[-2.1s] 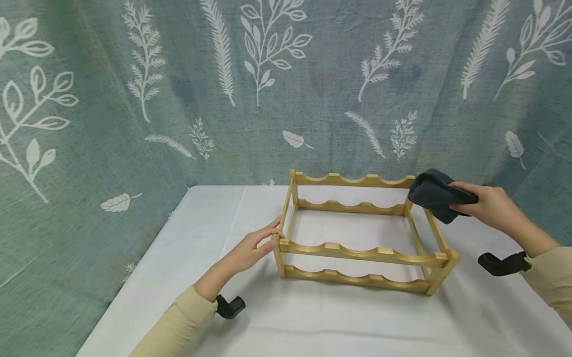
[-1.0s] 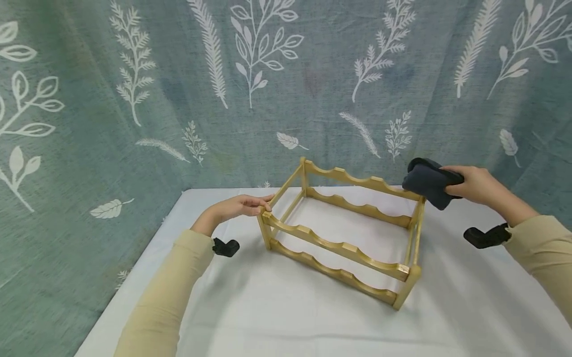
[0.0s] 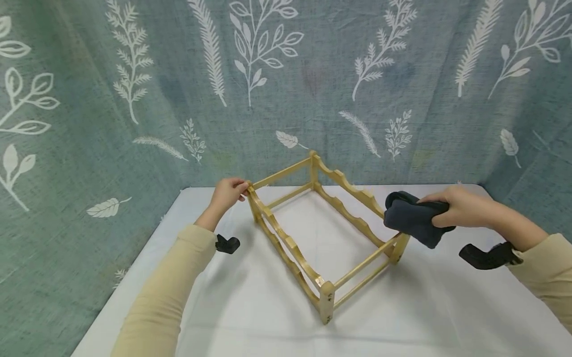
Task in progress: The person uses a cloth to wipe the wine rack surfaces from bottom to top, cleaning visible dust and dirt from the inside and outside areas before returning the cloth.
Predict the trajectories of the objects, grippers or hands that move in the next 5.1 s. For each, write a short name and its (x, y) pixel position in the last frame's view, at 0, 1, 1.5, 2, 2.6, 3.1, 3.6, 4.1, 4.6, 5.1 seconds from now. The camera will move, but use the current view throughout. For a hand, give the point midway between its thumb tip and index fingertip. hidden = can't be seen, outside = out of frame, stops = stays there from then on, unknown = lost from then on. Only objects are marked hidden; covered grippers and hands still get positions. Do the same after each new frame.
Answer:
wooden wine rack: (325, 230) (324, 220) (321, 218) stops
dark blue folded cloth: (415, 218) (392, 243) (387, 240) (379, 239) (377, 250) (292, 293) (299, 299) (353, 300) (388, 294) (391, 286)
left hand: (239, 184) (266, 198) (268, 216) (264, 230) (263, 223) (267, 220) stops
right hand: (414, 213) (388, 240) (380, 237) (369, 240) (366, 252) (284, 295) (290, 294) (346, 299) (381, 288) (385, 283)

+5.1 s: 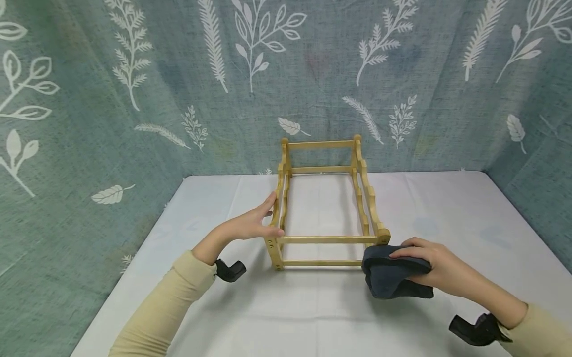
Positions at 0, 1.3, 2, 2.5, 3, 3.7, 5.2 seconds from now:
dark blue folded cloth: (393, 272) (325, 256) (308, 253) (370, 255) (364, 257) (291, 255) (330, 253)
right hand: (387, 269) (321, 251) (304, 248) (365, 250) (355, 250) (283, 254) (324, 250)

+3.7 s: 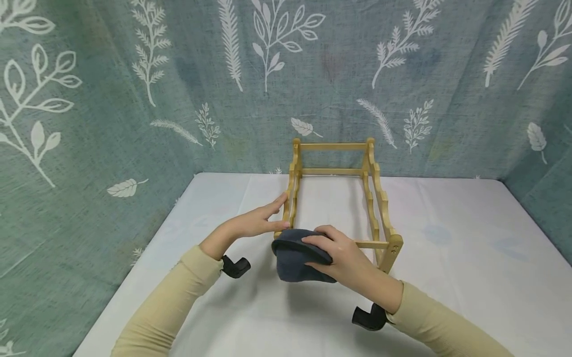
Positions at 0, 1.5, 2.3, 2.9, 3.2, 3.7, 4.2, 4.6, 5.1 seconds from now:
wooden wine rack: (335, 206) hidden (337, 207) (348, 214) (357, 218) (373, 224) stops
dark blue folded cloth: (303, 256) (343, 255) (441, 254) (445, 201) (401, 173) (360, 175) (338, 187) (342, 189) (370, 189)
right hand: (296, 254) (337, 252) (437, 249) (435, 193) (393, 164) (344, 166) (325, 180) (332, 183) (362, 177)

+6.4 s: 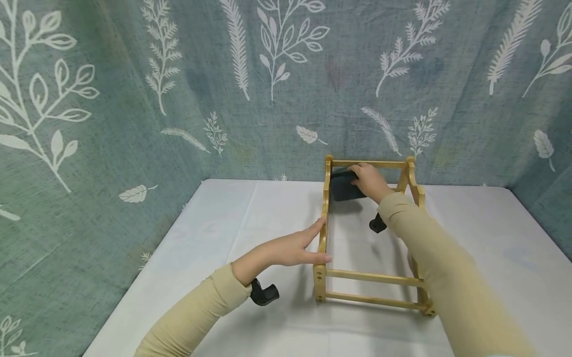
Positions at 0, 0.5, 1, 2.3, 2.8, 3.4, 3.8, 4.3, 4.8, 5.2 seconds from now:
dark blue folded cloth: (347, 184) (352, 178) (347, 167) (348, 167) (384, 167) (413, 153) (470, 178) (478, 224) stops
right hand: (338, 177) (345, 168) (343, 159) (344, 160) (376, 158) (412, 147) (466, 171) (474, 218) (474, 218) (459, 199)

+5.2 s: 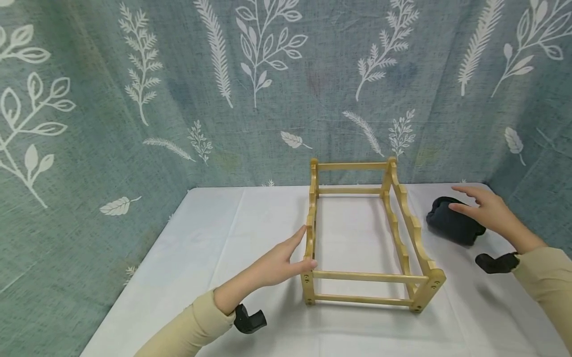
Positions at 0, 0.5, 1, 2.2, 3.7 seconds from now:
wooden wine rack: (361, 230) (361, 230) (353, 232) (330, 226) (337, 213)
left hand: (301, 241) (302, 245) (286, 240) (243, 191) (261, 222)
right hand: (437, 196) (392, 189) (389, 196) (383, 222) (399, 223)

